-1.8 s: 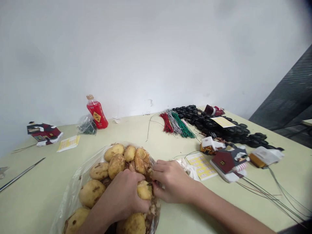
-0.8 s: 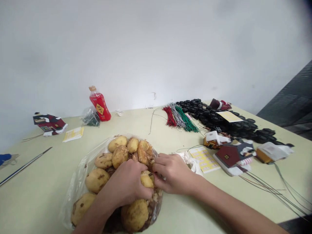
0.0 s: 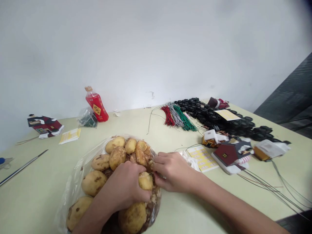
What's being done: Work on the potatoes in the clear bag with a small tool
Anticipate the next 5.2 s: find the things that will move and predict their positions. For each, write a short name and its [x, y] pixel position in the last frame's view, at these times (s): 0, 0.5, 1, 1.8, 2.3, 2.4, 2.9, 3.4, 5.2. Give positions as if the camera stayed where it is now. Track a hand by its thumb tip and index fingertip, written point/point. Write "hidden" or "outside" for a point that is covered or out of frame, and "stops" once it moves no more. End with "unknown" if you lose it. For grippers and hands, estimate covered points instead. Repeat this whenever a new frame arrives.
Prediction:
small dark metal scraping blade: [152, 174] [152, 176] [153, 176] [152, 179] [152, 180] [152, 175] [152, 175] [153, 179] [152, 181]

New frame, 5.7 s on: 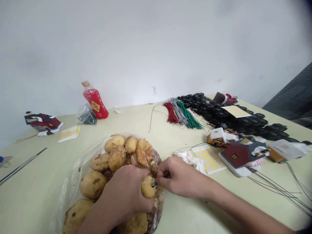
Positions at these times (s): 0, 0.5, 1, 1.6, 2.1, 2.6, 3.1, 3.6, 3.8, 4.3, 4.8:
right hand: [161, 183]/[164, 187] [162, 182]/[164, 187] [162, 185]/[164, 192] [162, 183]/[163, 191] [162, 185]/[163, 193] [161, 186]/[162, 196] [161, 185]/[165, 193] [161, 184]/[163, 192] [160, 184]/[162, 194] [159, 185]/[159, 192] [160, 188]/[161, 197]

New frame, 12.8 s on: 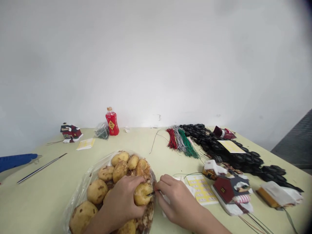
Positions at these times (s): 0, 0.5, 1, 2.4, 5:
partly peeled yellow potato: [142, 194] [141, 202] stops
small dark metal scraping blade: [152, 193] [151, 197] [153, 195] [150, 204] [151, 203]
left hand: [140, 206]/[146, 187] [141, 215]/[141, 200] stops
right hand: [156, 194]/[154, 198] [155, 197]/[154, 201] [155, 196]/[154, 200] [156, 197]/[155, 203] [156, 199]/[154, 204]

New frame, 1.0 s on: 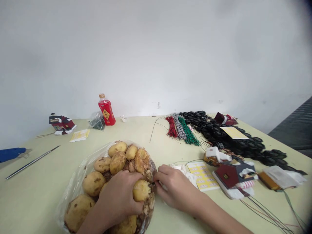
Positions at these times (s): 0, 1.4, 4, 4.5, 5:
small dark metal scraping blade: [153, 184] [150, 193] stops

